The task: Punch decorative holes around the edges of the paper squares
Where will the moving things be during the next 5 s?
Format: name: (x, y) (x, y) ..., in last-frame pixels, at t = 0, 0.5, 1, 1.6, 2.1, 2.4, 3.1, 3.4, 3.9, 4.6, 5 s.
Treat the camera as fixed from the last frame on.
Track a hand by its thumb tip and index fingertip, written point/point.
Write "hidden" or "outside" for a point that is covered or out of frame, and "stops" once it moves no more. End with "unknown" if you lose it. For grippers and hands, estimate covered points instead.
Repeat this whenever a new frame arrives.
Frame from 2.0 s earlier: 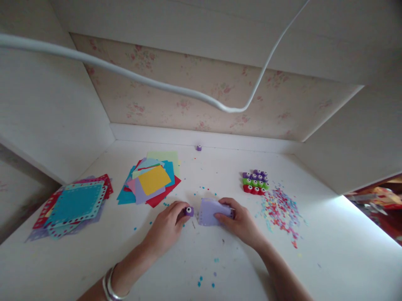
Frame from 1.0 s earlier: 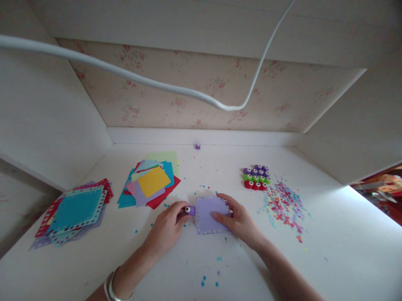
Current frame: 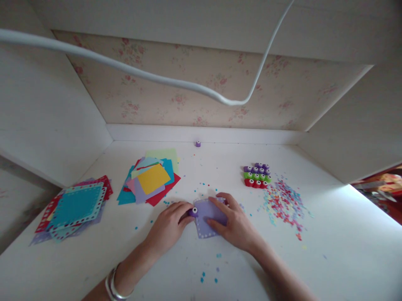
left hand: (193, 217)/(195, 209) (191, 215)/(195, 208) (191, 215)/(196, 208) (191, 216)/(195, 208) (191, 215)/(195, 208) (191, 216)/(194, 208) (199, 209)/(194, 214) stops
right hand: (211, 219)/(209, 199) (208, 231)/(202, 212) (206, 231)/(202, 212) (206, 231)/(202, 212) (205, 233)/(202, 212) stops

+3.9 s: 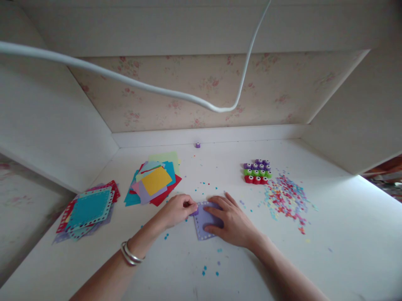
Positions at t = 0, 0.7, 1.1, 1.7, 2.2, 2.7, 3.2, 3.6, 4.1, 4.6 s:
purple craft punch: (194, 210) (195, 209) (193, 211) (191, 215) (247, 160) (252, 160) stops
purple craft punch: (198, 145) (198, 145) (198, 145) (198, 145) (198, 145) (198, 145) (197, 145) (192, 146) (187, 204) (188, 205)
left hand: (199, 206)/(194, 212) (198, 207)/(193, 210) (197, 207)/(192, 211) (189, 218)/(190, 200) (194, 229)/(201, 229) (200, 236)/(207, 230) (205, 238)/(208, 228) (205, 237)/(207, 227) (184, 213)/(185, 200) (184, 207)/(189, 200)
right hand: (207, 229)/(203, 211) (207, 229)/(203, 211) (207, 230)/(203, 210) (201, 220)/(193, 206) (247, 158)/(247, 157) (252, 159)/(252, 161) (196, 149)/(198, 144) (190, 146)/(191, 143) (193, 209)/(185, 193) (214, 206)/(211, 200)

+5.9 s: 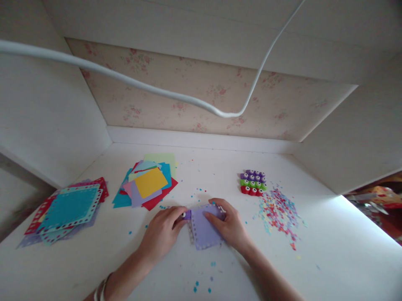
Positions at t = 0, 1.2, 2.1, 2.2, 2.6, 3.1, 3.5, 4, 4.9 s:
purple craft punch: (187, 215) (188, 217) (188, 217) (189, 217) (190, 217) (189, 218) (168, 217) (177, 213) (213, 204)
left hand: (184, 220)/(189, 213) (187, 223)/(191, 209) (185, 222)/(190, 213) (184, 223)/(190, 213) (191, 212)/(191, 216) (190, 211)/(187, 217) (167, 214)/(169, 212) (181, 215)/(179, 207) (197, 227)/(197, 212)
right hand: (208, 213)/(209, 203) (205, 219)/(204, 207) (203, 232)/(198, 221) (203, 232)/(198, 221) (203, 233)/(199, 221) (203, 233)/(199, 221) (203, 230)/(200, 219) (233, 198)/(227, 189) (214, 203)/(212, 199)

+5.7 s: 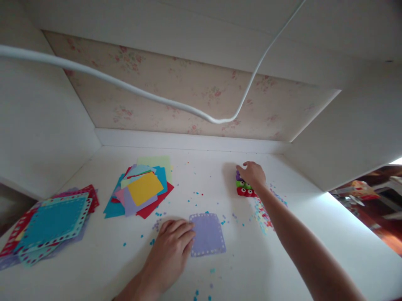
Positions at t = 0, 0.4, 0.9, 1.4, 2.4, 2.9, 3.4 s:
right hand: (239, 167)/(243, 166) (224, 191)/(232, 201) (228, 204)/(237, 219) (226, 205)/(234, 220) unknown

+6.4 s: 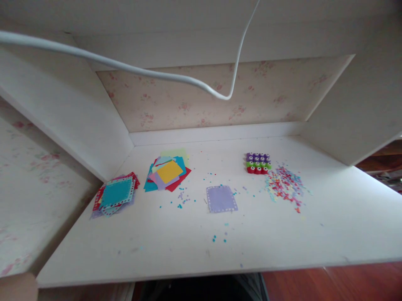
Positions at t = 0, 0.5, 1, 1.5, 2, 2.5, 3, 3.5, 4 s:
lavender paper square: (221, 199) (221, 199) (221, 199) (221, 200) (222, 191) (183, 185) (117, 192) stops

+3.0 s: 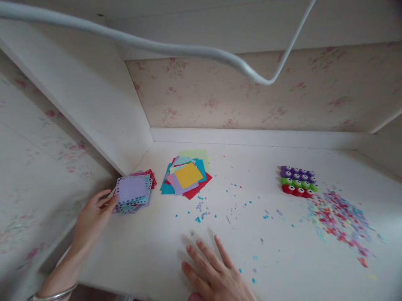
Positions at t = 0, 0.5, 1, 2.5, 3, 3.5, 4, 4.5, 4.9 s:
stack of plain colored paper squares: (186, 175) (186, 175) (186, 175) (178, 168) (179, 168) (178, 168) (179, 169) (179, 169) (178, 165)
left hand: (119, 194)/(112, 190) (146, 238)/(151, 229) (172, 213)/(174, 208) (186, 182)/(188, 177) (184, 181)/(187, 177) (185, 183)/(186, 178) (185, 184)/(186, 179) (189, 185)/(187, 176) (182, 179)/(182, 174)
right hand: (190, 296)/(180, 267) (304, 224)/(296, 206) (180, 231)/(175, 217) (220, 200)/(217, 189) (218, 227)/(211, 211) (303, 224)/(307, 215) (218, 289)/(208, 259) (257, 213)/(247, 204) (181, 193)/(183, 182)

